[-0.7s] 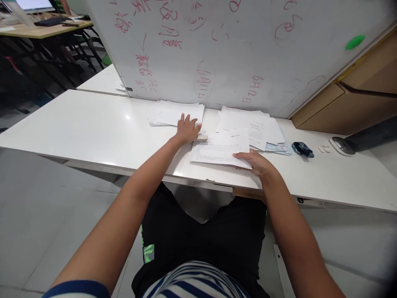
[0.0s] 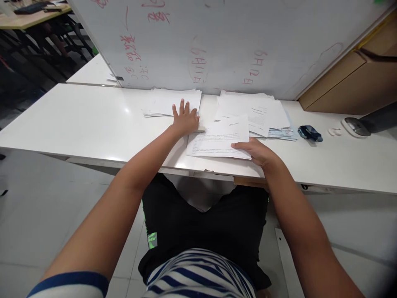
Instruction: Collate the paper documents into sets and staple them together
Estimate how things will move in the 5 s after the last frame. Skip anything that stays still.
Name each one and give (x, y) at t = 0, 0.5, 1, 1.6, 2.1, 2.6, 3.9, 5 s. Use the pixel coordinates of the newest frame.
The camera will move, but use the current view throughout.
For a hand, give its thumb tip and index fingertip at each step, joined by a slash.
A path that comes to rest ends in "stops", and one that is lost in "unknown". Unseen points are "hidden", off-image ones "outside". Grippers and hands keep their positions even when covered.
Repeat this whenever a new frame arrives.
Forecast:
printed paper set: (220, 138) (224, 140) (248, 126) (241, 131) (229, 102) (171, 102) (175, 102) (175, 102)
blank-backed paper set: hidden hidden hidden hidden hidden hidden (265, 96) (248, 110)
beige stapler: (196, 129) (196, 126) (193, 129) (192, 128) (195, 126) (193, 127) (187, 124) (187, 124)
left hand: (199, 117)/(198, 110) (196, 108)/(194, 106) (195, 127)/(190, 116) (194, 132)/(195, 126) (195, 133)/(195, 122) (194, 132)/(197, 127) (242, 131)/(245, 117) (239, 119)/(239, 105)
right hand: (231, 145)/(229, 137) (232, 146)/(232, 138) (251, 140)/(255, 137) (249, 143)/(254, 137) (235, 120)/(238, 116) (186, 96)/(196, 88) (274, 113)/(270, 106) (262, 119)/(257, 112)

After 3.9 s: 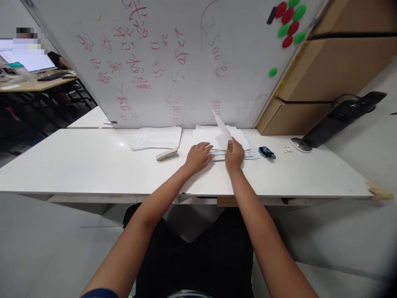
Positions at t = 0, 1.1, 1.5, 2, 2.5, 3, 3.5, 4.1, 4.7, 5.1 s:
blank-backed paper set: (222, 130) (213, 140) (215, 140) (212, 140) (212, 137) (220, 133) (222, 136) (220, 140) (213, 155) (211, 148)
left hand: (211, 156)/(212, 146) (207, 148)/(205, 138) (209, 154)/(209, 149) (206, 149)/(208, 149) (210, 146)/(200, 134) (203, 141)/(203, 139) (204, 143)/(205, 142) (205, 149)/(206, 145) (208, 153)/(210, 143) (204, 157)/(206, 156)
right hand: (230, 142)/(229, 137) (225, 146)/(221, 141) (227, 145)/(224, 140) (211, 152)/(210, 147) (224, 145)/(221, 142) (233, 145)/(233, 138) (233, 146)/(234, 140) (227, 144)/(227, 137) (217, 150)/(215, 146) (215, 155)/(217, 150)

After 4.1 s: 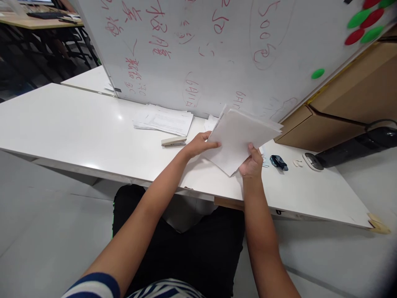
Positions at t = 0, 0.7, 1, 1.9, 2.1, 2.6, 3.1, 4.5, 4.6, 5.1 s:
blank-backed paper set: (239, 138) (228, 153) (229, 145) (227, 156) (229, 158) (230, 163) (251, 148) (220, 150) (215, 148) (216, 148)
left hand: (221, 144)/(222, 141) (224, 150)/(227, 139) (220, 154)/(220, 152) (229, 206)/(229, 180) (221, 191)/(227, 184) (210, 182)/(216, 176) (207, 175)/(206, 162) (204, 151)/(206, 148) (203, 146)/(202, 145) (205, 157)/(207, 151)
right hand: (248, 144)/(247, 136) (237, 150)/(233, 143) (231, 154)/(232, 148) (227, 159)/(221, 161) (228, 161)/(221, 162) (232, 161)/(221, 160) (242, 167)/(232, 157) (229, 158)/(232, 147) (225, 159)/(230, 147) (222, 158)/(221, 152)

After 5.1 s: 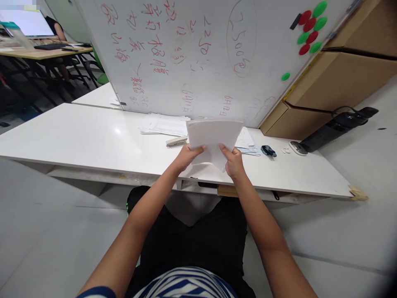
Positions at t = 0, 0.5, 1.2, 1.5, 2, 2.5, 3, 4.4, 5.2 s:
blank-backed paper set: (213, 141) (216, 145) (220, 155) (232, 160) (228, 177) (208, 152) (203, 152) (197, 151) (198, 150)
left hand: (205, 147)/(206, 144) (208, 153)/(206, 150) (219, 165)/(218, 161) (222, 168)/(221, 166) (195, 154)/(196, 152) (183, 131)/(179, 130) (183, 134)/(182, 129) (185, 136)/(184, 131) (184, 135)/(183, 136)
right hand: (219, 147)/(217, 144) (216, 157)/(216, 152) (230, 177)/(232, 168) (232, 180)/(235, 173) (236, 189)/(235, 186) (219, 159)/(220, 158) (214, 157)/(217, 154) (207, 156)/(207, 153) (207, 156)/(208, 153)

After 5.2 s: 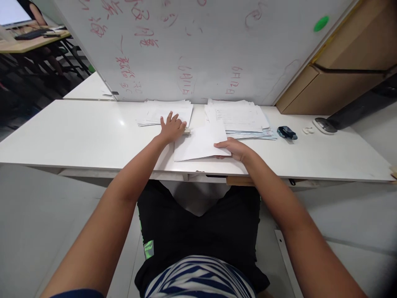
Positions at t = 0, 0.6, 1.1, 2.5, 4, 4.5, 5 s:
blank-backed paper set: (202, 142) (230, 127) (168, 116) (165, 112) stops
beige stapler: (182, 132) (183, 136) (182, 137) (184, 142) (174, 130) stops
left hand: (185, 124)/(184, 124) (189, 140)/(185, 132) (190, 141)/(183, 143) (182, 141)/(183, 138) (220, 131)/(221, 122) (214, 128)/(214, 132) (216, 127)/(218, 127)
right hand: (213, 146)/(214, 142) (235, 140)/(236, 139) (178, 116)/(181, 114) (210, 133)/(206, 129) (233, 121)/(230, 120) (223, 132)/(220, 122) (227, 129)/(222, 123)

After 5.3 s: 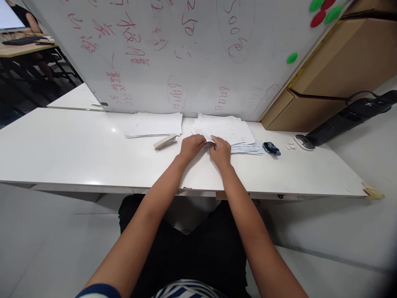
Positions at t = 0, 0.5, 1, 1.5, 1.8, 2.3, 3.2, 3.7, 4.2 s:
white paper set: (218, 131) (219, 130) (218, 129) (217, 129) (217, 129) (212, 133) (192, 151) (190, 150) (191, 176)
left hand: (206, 142)/(204, 144) (210, 141)/(206, 141) (209, 137)/(210, 139) (209, 137)/(210, 139) (208, 140)/(210, 139) (203, 136)/(203, 128) (184, 153)/(185, 147) (188, 152)/(187, 145) (186, 153)/(187, 143)
right hand: (213, 145)/(210, 137) (213, 143)/(214, 134) (215, 140)/(220, 130) (214, 141)/(220, 130) (215, 142)/(219, 130) (212, 138)/(211, 141) (203, 152)/(203, 147) (198, 155)/(201, 147) (207, 150)/(214, 131)

